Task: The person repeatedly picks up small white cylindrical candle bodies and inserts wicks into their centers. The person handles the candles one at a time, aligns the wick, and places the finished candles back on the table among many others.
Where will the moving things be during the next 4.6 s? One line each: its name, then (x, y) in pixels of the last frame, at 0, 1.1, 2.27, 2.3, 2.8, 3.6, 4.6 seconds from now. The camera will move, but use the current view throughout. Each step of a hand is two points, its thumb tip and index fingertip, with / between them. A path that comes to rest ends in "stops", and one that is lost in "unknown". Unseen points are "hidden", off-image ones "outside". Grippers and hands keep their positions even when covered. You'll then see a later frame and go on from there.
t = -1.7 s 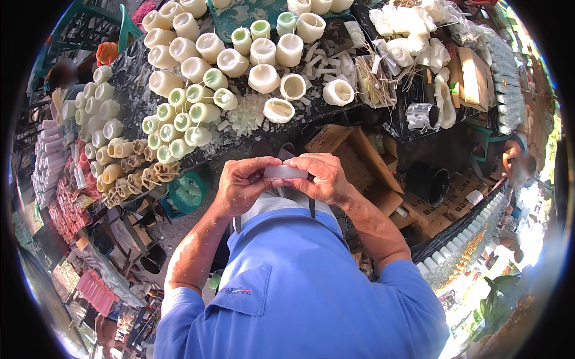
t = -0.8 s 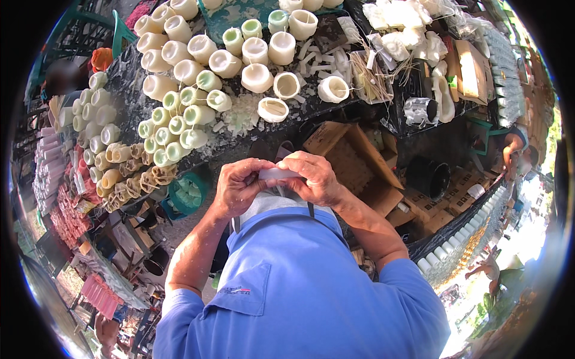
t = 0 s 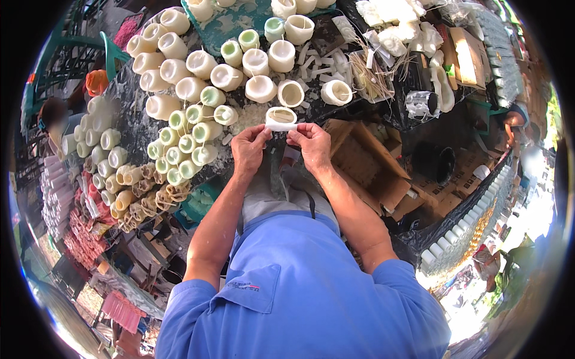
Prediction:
flat white wax strip: (281, 127) (276, 138) (280, 124) (279, 124) (277, 123) (281, 119) (282, 124)
left hand: (268, 130)/(266, 126) (272, 142)/(272, 133) (275, 105)/(277, 101) (271, 102)/(273, 98) (267, 119)/(270, 113) (268, 120)/(270, 117) (273, 121)/(271, 117)
right hand: (290, 131)/(293, 126) (286, 143)/(287, 135) (291, 129)/(292, 124) (291, 128)/(292, 123) (290, 127)/(287, 121) (291, 120)/(293, 116) (294, 130)/(291, 121)

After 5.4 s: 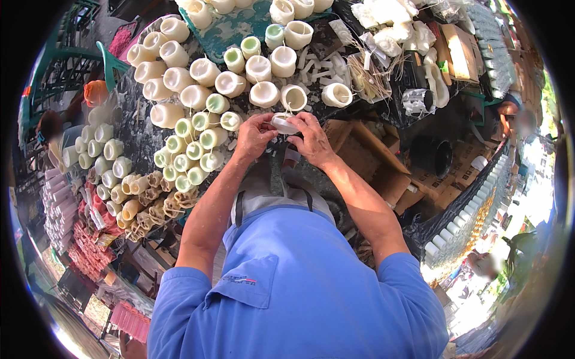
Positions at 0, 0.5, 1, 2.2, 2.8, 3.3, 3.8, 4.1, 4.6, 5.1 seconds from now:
left hand: (276, 131)/(274, 117) (276, 124)/(273, 117) (275, 126)/(274, 116) (277, 120)/(271, 113) (274, 121)/(266, 114) (277, 121)/(270, 114) (292, 134)/(266, 110) (296, 130)/(267, 108) (293, 133)/(264, 112) (283, 136)/(262, 111)
right hand: (291, 139)/(289, 120) (291, 135)/(284, 122) (287, 133)/(281, 120) (291, 122)/(291, 120) (293, 124)/(295, 114) (292, 132)/(291, 120) (288, 106)/(292, 99) (297, 114)/(300, 113) (308, 105)/(308, 106) (302, 129)/(300, 119)

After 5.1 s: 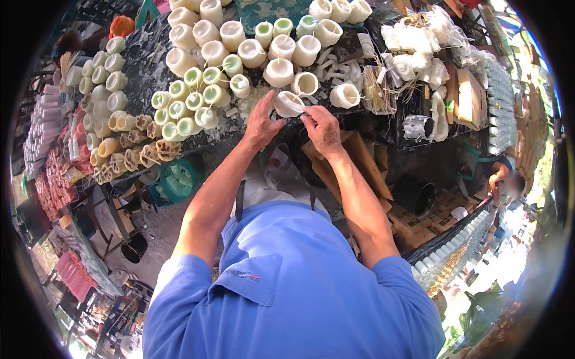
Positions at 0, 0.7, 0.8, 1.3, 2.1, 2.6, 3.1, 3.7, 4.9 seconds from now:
left hand: (282, 122)/(270, 91) (308, 117)/(285, 86) (305, 116)/(279, 86) (291, 140)/(278, 120) (295, 117)/(282, 86) (302, 117)/(283, 89) (302, 117)/(286, 84) (299, 120)/(285, 84) (291, 97)/(288, 94)
right hand: (303, 117)/(304, 107) (302, 114)/(300, 102) (301, 115)/(300, 100) (306, 113)/(310, 95) (301, 111)/(305, 101) (294, 112)/(302, 96) (292, 116)/(299, 90) (290, 118)/(294, 93) (301, 120)/(300, 105)

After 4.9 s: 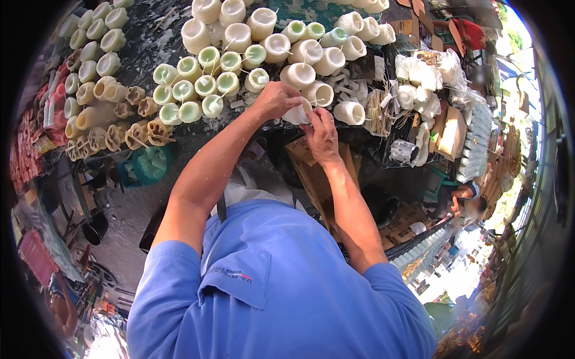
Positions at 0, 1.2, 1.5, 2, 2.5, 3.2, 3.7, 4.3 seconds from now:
left hand: (301, 102)/(296, 97) (293, 103)/(289, 98) (290, 102)/(286, 98) (300, 105)/(301, 97) (289, 114)/(292, 111) (287, 118)/(289, 114) (286, 118)/(288, 108) (287, 130)/(280, 90)
right hand: (304, 127)/(308, 112) (297, 125)/(303, 115) (311, 126)/(315, 118) (308, 118)/(313, 114) (302, 114)/(307, 110) (303, 123)/(297, 109) (312, 123)/(314, 115) (316, 124)/(318, 119)

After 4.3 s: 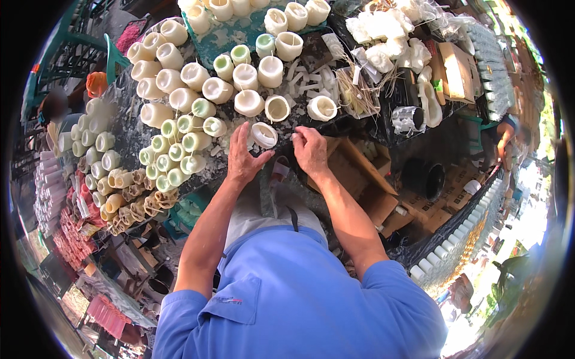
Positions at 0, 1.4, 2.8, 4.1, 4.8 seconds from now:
white oval candle mold: (263, 136) (264, 136) (242, 48) (257, 33) (257, 30)
left hand: (270, 153)/(245, 122) (260, 151)/(252, 130) (260, 67)/(225, 26) (262, 52)/(257, 23) (259, 50)/(259, 22)
right hand: (295, 136)/(296, 129) (286, 119)/(293, 106) (253, 73)/(252, 51) (302, 82)/(308, 73) (300, 71)/(305, 64)

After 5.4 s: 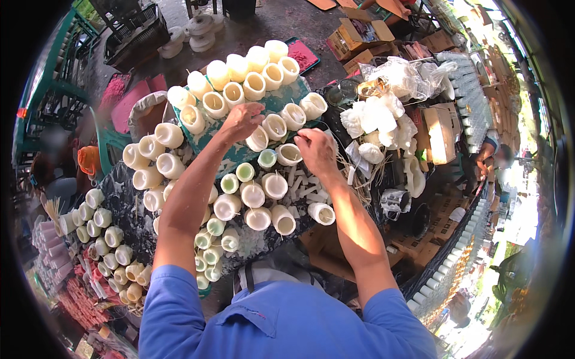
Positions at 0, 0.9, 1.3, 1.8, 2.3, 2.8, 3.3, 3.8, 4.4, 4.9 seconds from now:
white candle mold with wick: (322, 214) (322, 214) (322, 214) (322, 214) (322, 214) (317, 208) (314, 225) (282, 230) stops
left hand: (261, 117)/(260, 107) (269, 116)/(266, 114) (269, 115)/(268, 115) (205, 119)/(193, 110) (217, 133)/(204, 115) (293, 271)/(289, 263) (296, 262)/(289, 249) (279, 245)/(269, 227) (276, 244)/(276, 229) (278, 245)/(276, 227)
right hand: (296, 137)/(300, 134) (281, 127)/(283, 128) (282, 134)/(286, 124) (297, 152)/(306, 141) (339, 233)/(347, 215) (312, 220)/(328, 196) (312, 234)/(315, 219) (276, 243)/(288, 224) (307, 217)/(310, 205) (304, 186)/(304, 183)

